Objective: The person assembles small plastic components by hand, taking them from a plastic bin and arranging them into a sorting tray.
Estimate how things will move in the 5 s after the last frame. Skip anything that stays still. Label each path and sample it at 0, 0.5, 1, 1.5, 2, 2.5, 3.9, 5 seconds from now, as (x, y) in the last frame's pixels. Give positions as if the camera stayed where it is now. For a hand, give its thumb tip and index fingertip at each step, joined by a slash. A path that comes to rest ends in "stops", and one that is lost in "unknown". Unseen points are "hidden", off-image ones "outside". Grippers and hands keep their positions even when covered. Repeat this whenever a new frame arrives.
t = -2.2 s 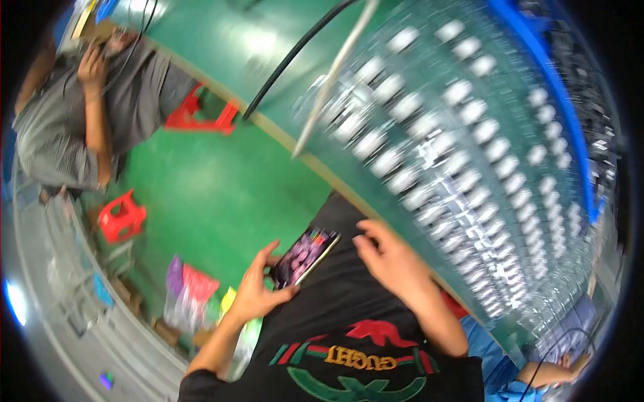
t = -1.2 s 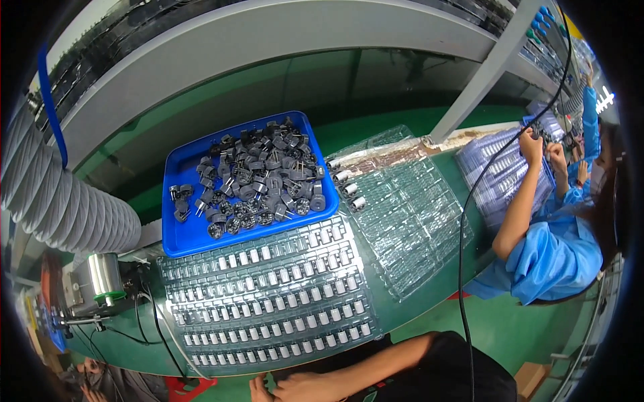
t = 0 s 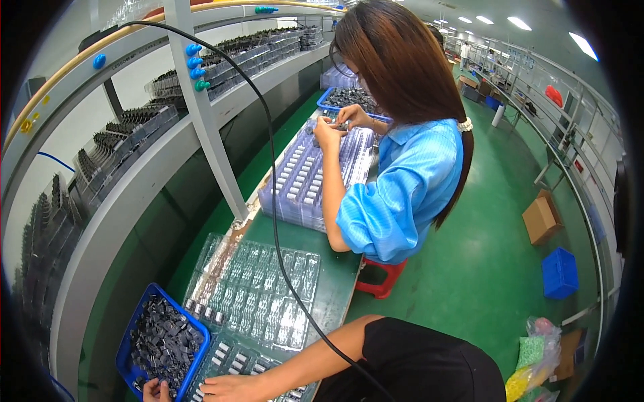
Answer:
gray round plug base with pins: hidden hidden (186, 400) (189, 398) (195, 391) (197, 394) (203, 392) (233, 316)
left hand: (163, 380)/(157, 379) (162, 399)/(148, 391) outside/(167, 394) outside/(178, 394) (185, 400)/(182, 389) outside/(183, 392) outside/(195, 394) (184, 386)/(168, 378)
right hand: outside outside outside/(197, 392) (210, 401)/(192, 387) (212, 399)/(192, 387) (213, 398)/(195, 388) (219, 395)/(201, 387) (245, 314)/(237, 313)

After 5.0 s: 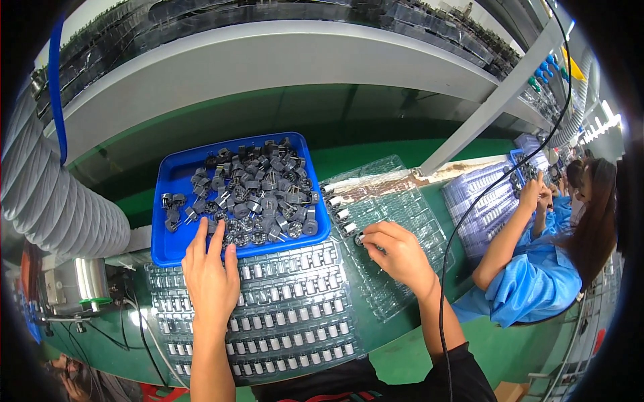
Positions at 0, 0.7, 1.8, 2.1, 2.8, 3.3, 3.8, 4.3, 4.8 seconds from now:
gray round plug base with pins: hidden (208, 241) (232, 265) (253, 273) (267, 283) (248, 288) (221, 294) (228, 267) (246, 274)
white cylindrical capacitor: hidden hidden hidden (286, 282) hidden hidden (263, 317) (265, 266) (264, 269)
left hand: (229, 248)/(218, 226) (215, 240)/(204, 226) (228, 274)/(221, 243) (261, 296)/(241, 251) (246, 295)/(233, 261) (220, 269)/(218, 241) (213, 314)/(204, 275) (207, 282)/(209, 251) (223, 298)/(225, 264)
right hand: (369, 247)/(367, 240) (366, 247)/(364, 233) (291, 273)/(290, 267) (289, 296)/(286, 276) (277, 315)/(279, 294) (275, 303)/(280, 284) (276, 331)/(274, 307) (275, 308)/(268, 281) (263, 317)/(265, 290)

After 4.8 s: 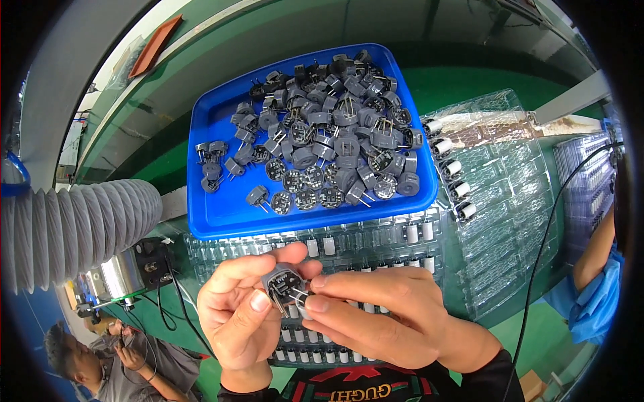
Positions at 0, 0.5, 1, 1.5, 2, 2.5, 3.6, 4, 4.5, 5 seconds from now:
gray round plug base with pins: (285, 285) (294, 293) (303, 288) (288, 293) (477, 226) (468, 235) stops
white cylindrical capacitor: (306, 308) (307, 303) (308, 297) (310, 291) (481, 221) hidden (474, 230) stops
gray round plug base with pins: (258, 196) (258, 196) (258, 196) (258, 196) (258, 196) (262, 203) (356, 224) (356, 224) (331, 236) (306, 243)
left hand: (259, 301)/(262, 252) (271, 314)/(280, 267) (287, 308)/(295, 270) (280, 347)/(248, 271) (252, 207)/(245, 176) (271, 203)/(268, 185) (259, 264)/(267, 235) (323, 250)/(326, 226) (346, 255)/(362, 242) (272, 267)/(280, 233)
right hand: (314, 320)/(316, 300) (317, 320)/(318, 301) (321, 308)/(312, 288) (322, 312)/(322, 275) (484, 237)/(489, 228) (475, 245)/(477, 227) (313, 292)/(306, 284) (319, 353)/(317, 349) (305, 390)/(285, 392) (364, 332)/(385, 285)

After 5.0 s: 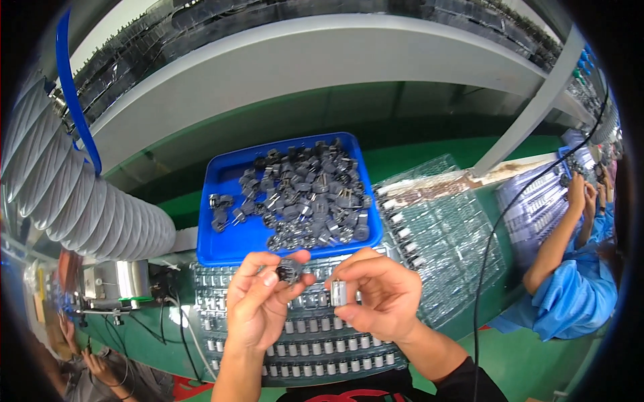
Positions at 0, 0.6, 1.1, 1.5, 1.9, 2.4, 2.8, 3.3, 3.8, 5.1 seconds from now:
gray round plug base with pins: (289, 270) (287, 288) (286, 286) (292, 302) (295, 307) (297, 309) (295, 299) (280, 288) (431, 270) (417, 275)
white cylindrical capacitor: (339, 292) (311, 301) (311, 297) (306, 314) hidden hidden hidden (302, 288) hidden hidden
left hand: (268, 274)/(275, 254) (261, 293)/(266, 282) (264, 297)/(268, 267) (274, 310)/(277, 289) (275, 318)/(280, 298) (279, 319)/(281, 301) (287, 314)/(281, 292) (299, 311)/(266, 279) (221, 247)/(221, 238) (209, 242)/(209, 232)
right hand: (331, 314)/(339, 272) (304, 315)/(314, 283) (306, 307)/(315, 280) (307, 313)/(308, 300) (306, 318)/(307, 305) (308, 319)/(307, 305) (311, 310)/(305, 292) (306, 296)/(298, 277) (437, 280)/(438, 272) (424, 283)/(425, 274)

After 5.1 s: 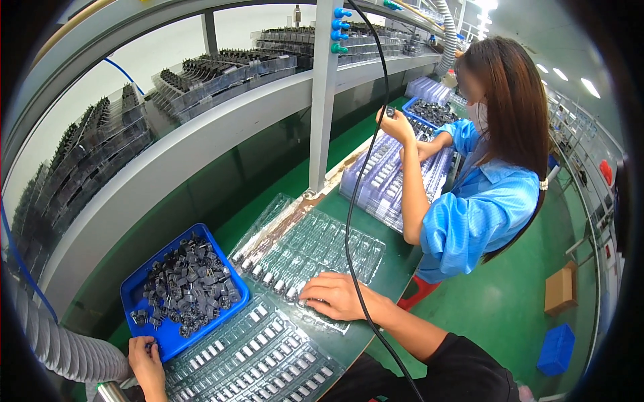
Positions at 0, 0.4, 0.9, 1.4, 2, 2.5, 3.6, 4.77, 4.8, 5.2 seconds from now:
gray round plug base with pins: hidden hidden (188, 388) (185, 385) (201, 378) (213, 379) (230, 365) (324, 307) (324, 307) (317, 310)
white cylindrical capacitor: hidden hidden hidden hidden (218, 362) (225, 381) hidden hidden hidden hidden
left hand: (154, 350)/(149, 343) (149, 352)/(146, 347) (198, 393)/(179, 377) (190, 397)/(170, 379) (193, 392)/(185, 366) (218, 394)/(198, 378) (238, 375)/(218, 361) (162, 372)/(155, 361) (158, 364)/(151, 353) (156, 347)/(152, 339)
right hand: (311, 304)/(306, 298) (309, 304)/(305, 296) (247, 352)/(237, 343) (231, 349)/(224, 340) (225, 369)/(207, 357) (233, 389)/(217, 376) (241, 377)/(223, 358) (333, 311)/(325, 304) (335, 310)/(327, 303) (311, 339)/(298, 321)

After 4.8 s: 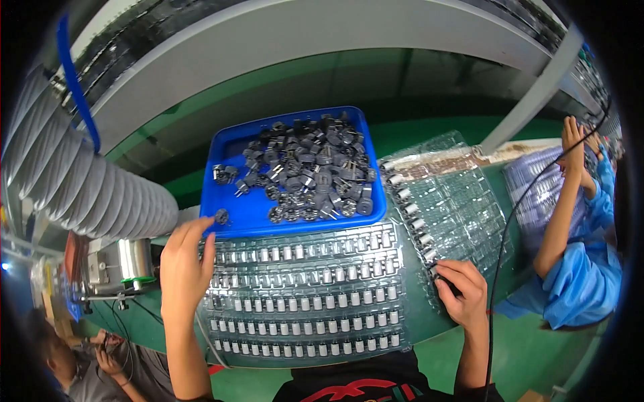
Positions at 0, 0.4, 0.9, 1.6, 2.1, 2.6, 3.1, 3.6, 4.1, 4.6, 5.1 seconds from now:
gray round plug base with pins: (221, 216) hidden hidden (286, 270) (277, 278) (268, 288) (257, 298) (284, 298) (289, 298) stops
left hand: (207, 238)/(207, 222) (216, 216)/(216, 205) (263, 259)/(264, 237) (280, 283)/(282, 262) (218, 266)/(216, 240) (201, 259)/(206, 241) (243, 312)/(238, 275) (268, 310)/(269, 276) (276, 310)/(275, 279) (277, 311)/(275, 278) (284, 312)/(277, 279)
right hand: (439, 281)/(440, 269) (407, 298)/(413, 273) (297, 270)/(306, 256) (293, 267)/(285, 255) (278, 272)/(273, 264) (287, 276)/(279, 264) (297, 308)/(296, 291) (300, 313)/(296, 297) (306, 308)/(296, 292) (303, 311)/(298, 296) (306, 306)/(297, 292)

